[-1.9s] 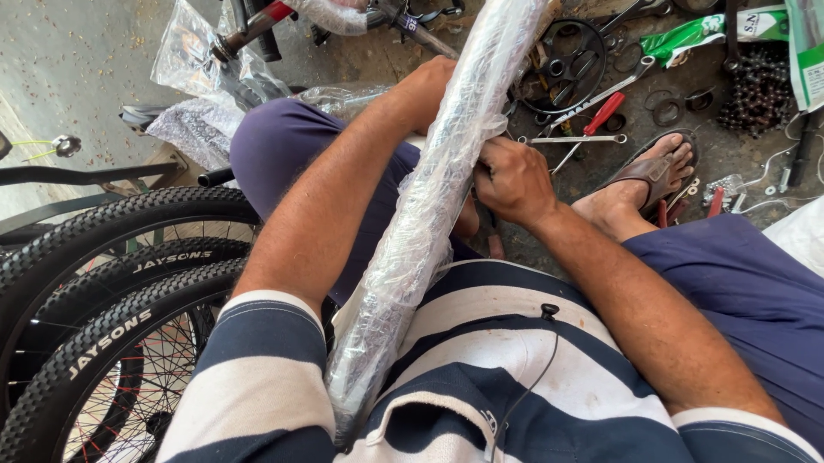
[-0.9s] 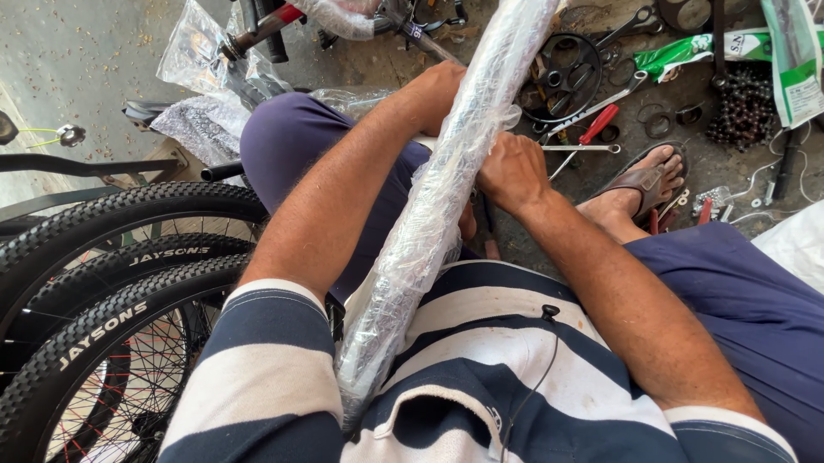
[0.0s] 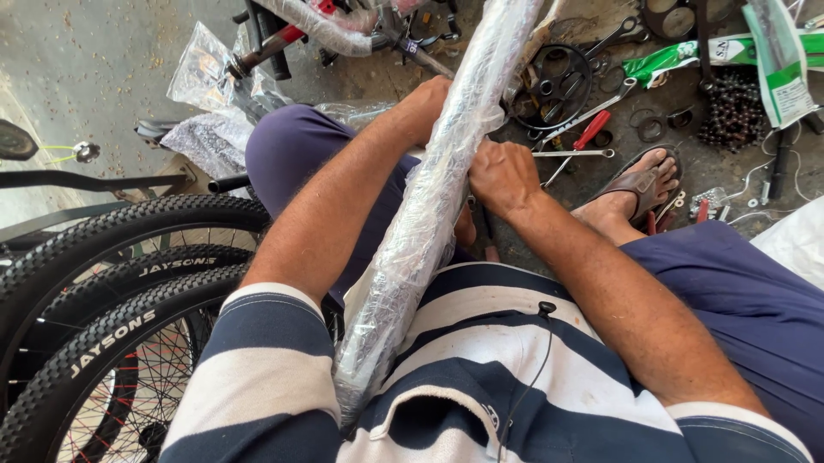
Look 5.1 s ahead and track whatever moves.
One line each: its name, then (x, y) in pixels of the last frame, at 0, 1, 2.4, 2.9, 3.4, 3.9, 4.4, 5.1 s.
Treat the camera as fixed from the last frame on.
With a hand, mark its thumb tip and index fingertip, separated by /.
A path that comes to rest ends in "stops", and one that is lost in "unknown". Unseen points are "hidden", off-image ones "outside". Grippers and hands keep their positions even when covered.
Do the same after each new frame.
plastic-wrapped bicycle frame: (440, 184) (467, 150) (482, 75) (509, 79) (448, 168) (447, 173) (437, 183) (433, 184)
left hand: (470, 118)/(470, 106) (475, 132)/(476, 116) (496, 92)/(498, 70) (482, 114)/(480, 93) (460, 127)/(465, 113) (459, 128)/(464, 111) (450, 132)/(450, 117) (462, 135)/(467, 130)
right hand: (471, 152)/(480, 169) (506, 158)/(512, 150) unknown

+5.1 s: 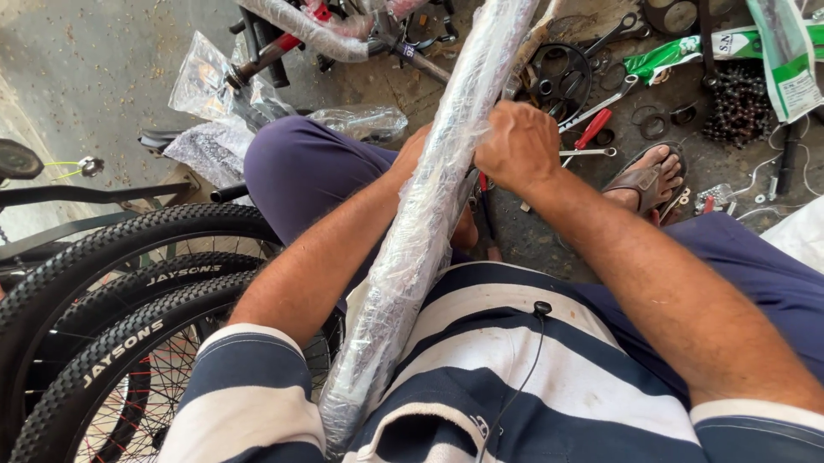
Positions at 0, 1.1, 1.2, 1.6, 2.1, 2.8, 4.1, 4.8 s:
right hand: (479, 124)/(494, 132) (476, 135)/(485, 124) (479, 134)/(480, 125) (471, 149)/(483, 132) (473, 163)/(482, 150) (470, 122)/(478, 135) (470, 134)/(478, 138) (463, 135)/(483, 128)

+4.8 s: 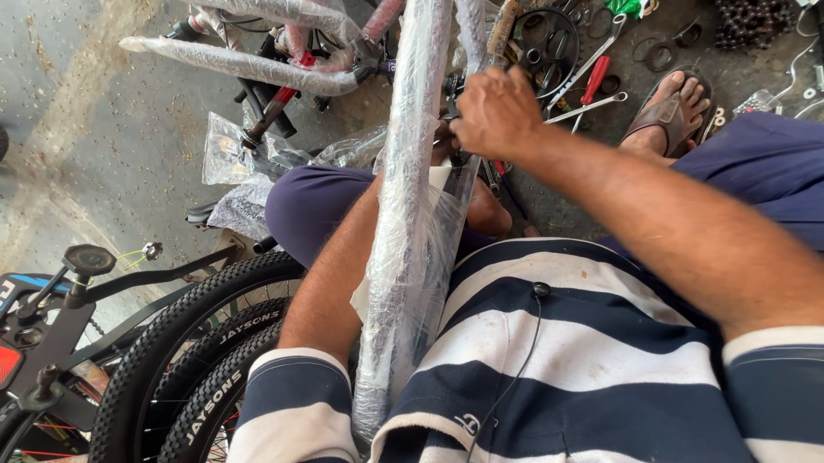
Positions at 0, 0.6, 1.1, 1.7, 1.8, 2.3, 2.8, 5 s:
plastic-wrapped bicycle frame: hidden hidden (424, 174) (436, 176) (437, 174) (436, 177) (431, 178) (367, 136)
right hand: (451, 129)/(470, 117) (457, 122)/(477, 130) (462, 115)/(465, 107) (467, 135)/(462, 129) (448, 126)/(452, 109) (461, 122)/(484, 126) (469, 122)/(484, 125) unknown

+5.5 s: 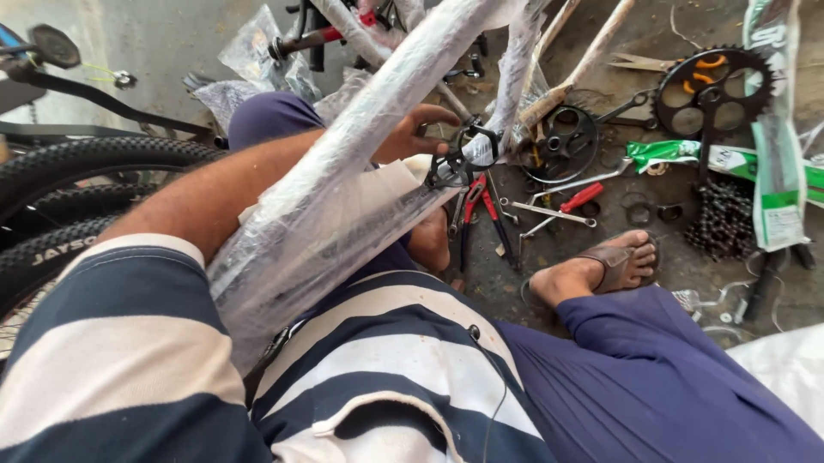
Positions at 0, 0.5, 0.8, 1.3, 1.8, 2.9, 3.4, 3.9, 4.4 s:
plastic-wrapped bicycle frame: (348, 154) (416, 173) (464, 175) (491, 190) (480, 187) (478, 193) (480, 198) stops
dark oil bottle with green cap: hidden hidden (528, 257) (498, 251) (471, 246) (477, 253) (489, 233) hidden hidden
left hand: (451, 153)/(456, 123) (467, 132)/(469, 113) (501, 128)/(510, 119) (480, 153)/(491, 143) (473, 152)/(484, 140) (464, 149)/(483, 145) (468, 148)/(480, 148) (473, 157)/(481, 149) (472, 163)/(481, 155)

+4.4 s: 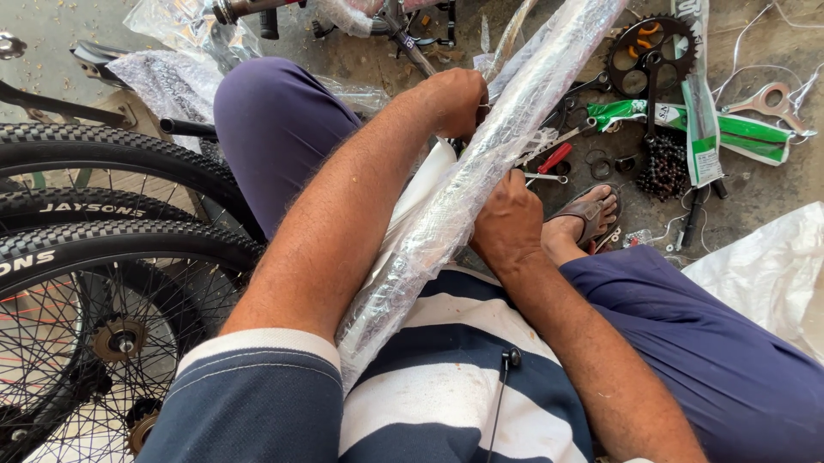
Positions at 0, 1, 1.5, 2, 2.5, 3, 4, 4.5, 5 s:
plastic-wrapped bicycle frame: (483, 163) (430, 172) (381, 171) (393, 174) (394, 174) (394, 174) (343, 27) (398, 158) (423, 159)
dark oil bottle with green cap: hidden (525, 206) (503, 198) (496, 193) (495, 193) (539, 191) hidden hidden hidden
left hand: (468, 129)/(474, 121) (459, 123)/(458, 105) (426, 80)/(427, 91) (432, 112)/(439, 97) (430, 114)/(439, 95) (445, 101)/(446, 97) (401, 71)/(392, 67) (494, 106)/(488, 90) (493, 77)/(497, 82)
right hand: (465, 200)/(485, 181) (519, 226)/(544, 192) (497, 217)/(521, 181) (492, 212)/(510, 176) (492, 213)/(512, 177) (557, 202)/(560, 181) unknown

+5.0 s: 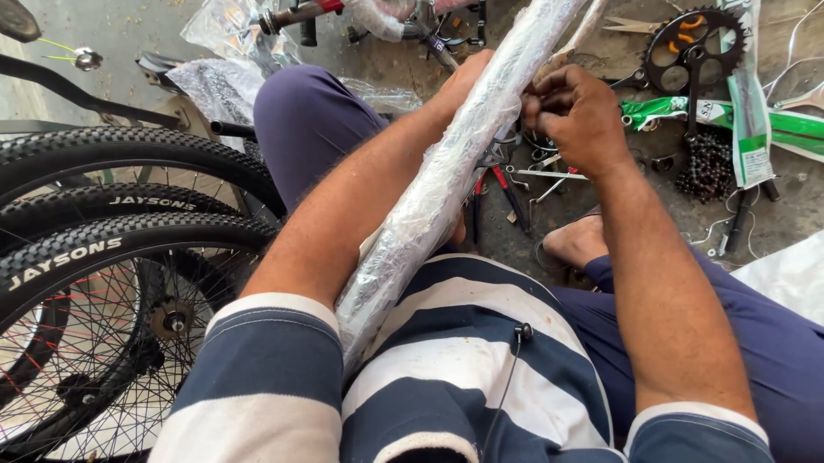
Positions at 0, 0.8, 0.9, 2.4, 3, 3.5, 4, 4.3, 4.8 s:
plastic-wrapped bicycle frame: (453, 161) (459, 166) (459, 167) (447, 162) (446, 167) (452, 166) (471, 113) (483, 94) (484, 95)
left hand: (524, 81)/(529, 84) (472, 119)/(478, 102) (471, 118)/(477, 100) (479, 137)/(473, 134) (470, 139)/(467, 141) (474, 134)/(469, 138) (482, 136)/(479, 137) stops
right hand: (540, 116)/(543, 93) (485, 132)/(483, 121) (480, 135)/(484, 123) (493, 143)/(503, 125) (483, 149)/(483, 136) (485, 137)/(495, 142) (485, 126)/(486, 107) (483, 109)/(485, 97) (495, 117)/(493, 108)

